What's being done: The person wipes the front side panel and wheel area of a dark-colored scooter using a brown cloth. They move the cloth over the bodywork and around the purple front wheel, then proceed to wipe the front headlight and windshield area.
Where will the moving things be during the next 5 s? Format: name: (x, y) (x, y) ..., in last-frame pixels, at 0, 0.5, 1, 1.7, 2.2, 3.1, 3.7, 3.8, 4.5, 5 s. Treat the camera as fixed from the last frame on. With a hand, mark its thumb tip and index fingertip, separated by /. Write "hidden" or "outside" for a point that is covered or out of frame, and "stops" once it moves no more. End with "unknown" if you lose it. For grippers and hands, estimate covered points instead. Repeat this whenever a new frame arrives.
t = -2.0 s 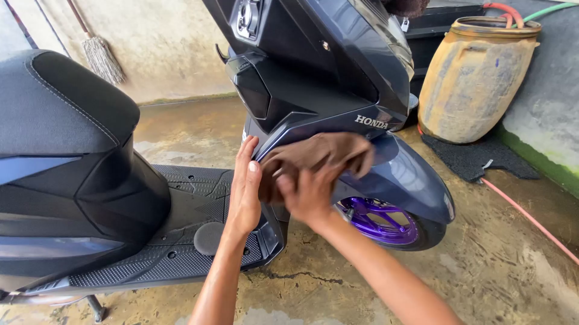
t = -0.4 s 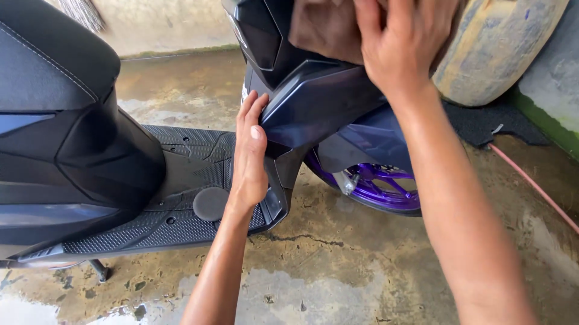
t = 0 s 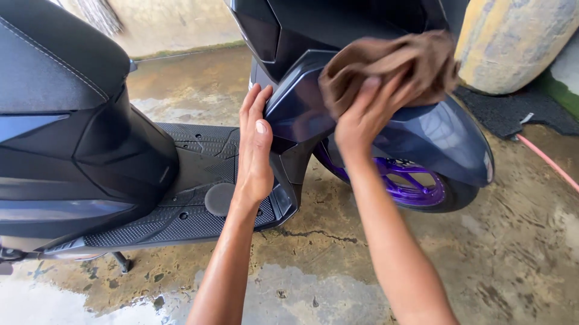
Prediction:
brown cloth: (389, 70) (296, 193) (323, 138) (321, 168) (314, 157) (337, 116) (323, 111) (308, 117) (404, 70) (423, 65)
left hand: (264, 121)/(271, 83) (273, 125)/(277, 89) (276, 126)/(273, 89) (282, 130)/(280, 93) (273, 126)/(276, 95) (271, 132)/(268, 100) (254, 132)/(251, 92) (249, 135)/(232, 96) (294, 167)/(286, 127) (277, 152)/(255, 115)
right hand: (369, 79)/(400, 62) (281, 207)/(292, 209) (287, 154)/(316, 133) (284, 187)/(289, 186) (280, 180)/(293, 169) (291, 135)/(311, 110) (275, 140)/(291, 106) (263, 159)/(270, 128) (345, 87)/(388, 56) (366, 95)/(380, 66)

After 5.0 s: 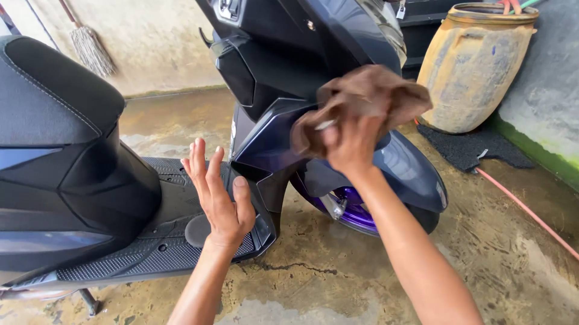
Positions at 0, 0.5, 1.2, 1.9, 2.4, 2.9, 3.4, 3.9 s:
brown cloth: (362, 107) (287, 131) (302, 128) (358, 103) (288, 109) (317, 114) (320, 116) (268, 167)
left hand: (241, 176)/(222, 146) (241, 178)/(214, 145) (248, 180)/(223, 147) (262, 190)/(244, 155) (297, 177)/(286, 143) (316, 130)/(318, 104) (339, 139)/(338, 116) (280, 183)/(271, 161)
right hand: (319, 130)/(331, 107) (245, 164)/(260, 148) (268, 146)/(284, 121) (314, 119)/(329, 95) (273, 135)/(293, 97) (355, 106)/(368, 79) (357, 136)/(357, 126) (417, 106)/(417, 102)

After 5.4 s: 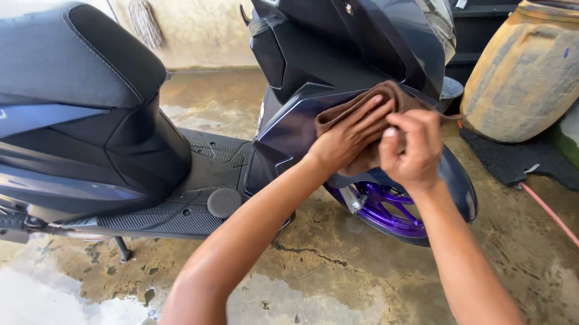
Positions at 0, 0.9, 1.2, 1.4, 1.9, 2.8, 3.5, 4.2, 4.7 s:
brown cloth: (366, 125) (373, 91) (308, 149) (329, 135) (343, 119) (385, 101) (301, 165) (376, 148) (423, 157)
left hand: (367, 141)/(387, 122) (357, 118)/(375, 92) (299, 170)/(304, 153) (320, 162)/(317, 137) (315, 156)/(324, 126) (344, 131)/(347, 106) (256, 157)/(261, 142) (254, 159)/(258, 144) (300, 164)/(307, 152)
right hand: (390, 126)/(388, 114) (352, 138)/(354, 121) (306, 181)/(297, 160) (318, 156)/(314, 137) (311, 139)/(320, 111) (363, 103)/(395, 87) (265, 175)/(295, 168) (337, 159)/(363, 145) (401, 148)/(422, 136)

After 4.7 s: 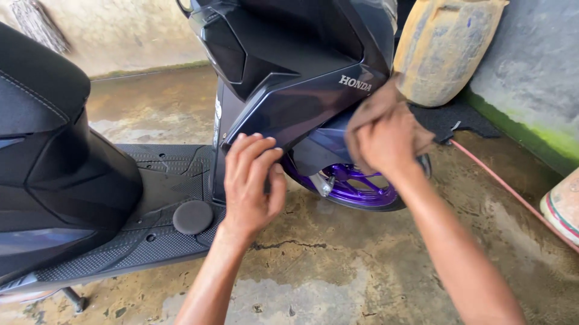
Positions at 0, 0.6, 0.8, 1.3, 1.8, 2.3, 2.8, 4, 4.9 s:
brown cloth: (385, 131) (361, 132) (366, 129) (392, 116) (388, 116) (385, 125) (369, 119) (358, 124) (370, 118)
left hand: (277, 163)/(282, 148) (340, 173)/(340, 149) (356, 172)/(344, 142) (404, 162)/(401, 142) (407, 165)/(407, 144) (377, 143)/(359, 113) (380, 145)/(359, 114) (362, 152)/(352, 124) (354, 152)/(349, 124)
right hand: (363, 126)/(379, 112) (330, 133)/(346, 116) (340, 142)/(350, 117) (379, 112)/(385, 114) (371, 104)/(380, 102) (383, 128)/(383, 94) (378, 116)/(385, 89) (366, 127)/(373, 93) (358, 131)/(369, 94)

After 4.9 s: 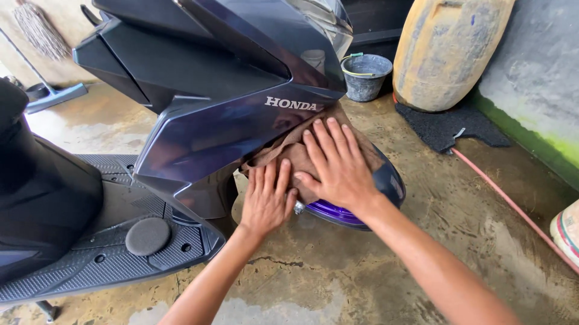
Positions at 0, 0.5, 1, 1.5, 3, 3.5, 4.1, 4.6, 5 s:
brown cloth: (312, 153) (377, 168) (313, 158) (342, 148) (321, 149) (334, 124) (375, 177) (357, 165) (342, 150)
left hand: (297, 189)/(290, 159) (392, 191)/(393, 158) (295, 209)/(285, 176) (376, 172)/(364, 130) (311, 191)/(305, 159) (307, 206)/(303, 173) (326, 217)/(330, 189) (314, 201)/(315, 174) (304, 200)/(295, 165)
right hand: (296, 169)/(308, 128) (395, 177)/(402, 147) (304, 191)/(286, 171) (367, 161)/(360, 128) (329, 132)/(330, 111) (335, 116)/(321, 115) (362, 200)/(375, 169) (333, 187)/(344, 149) (311, 156)/(328, 131)

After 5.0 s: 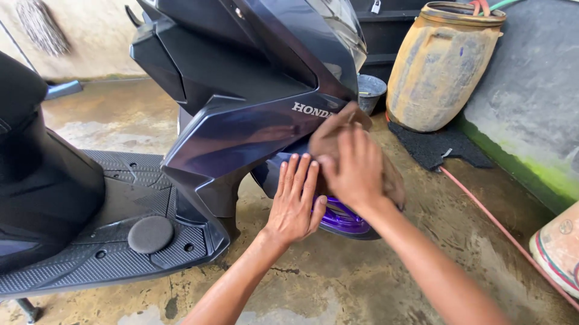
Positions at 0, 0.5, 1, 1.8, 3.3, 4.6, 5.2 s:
brown cloth: (355, 153) (355, 152) (357, 163) (365, 150) (331, 141) (314, 142) (353, 115)
scooter front wheel with purple rim: (339, 215) (339, 215) (339, 215) (331, 201) (315, 177) stops
left hand: (322, 196)/(316, 163) (308, 192)/(313, 170) (316, 192)/(320, 162) (293, 197)/(275, 186) (302, 198)/(302, 175) (300, 182)/(293, 155) (335, 171)/(341, 151)
right hand: (326, 158)/(342, 135) (331, 172)/(345, 133) (326, 176)/(332, 142) (342, 179)/(344, 141) (304, 159)/(311, 135) (306, 151)/(314, 142) (333, 126)/(334, 104)

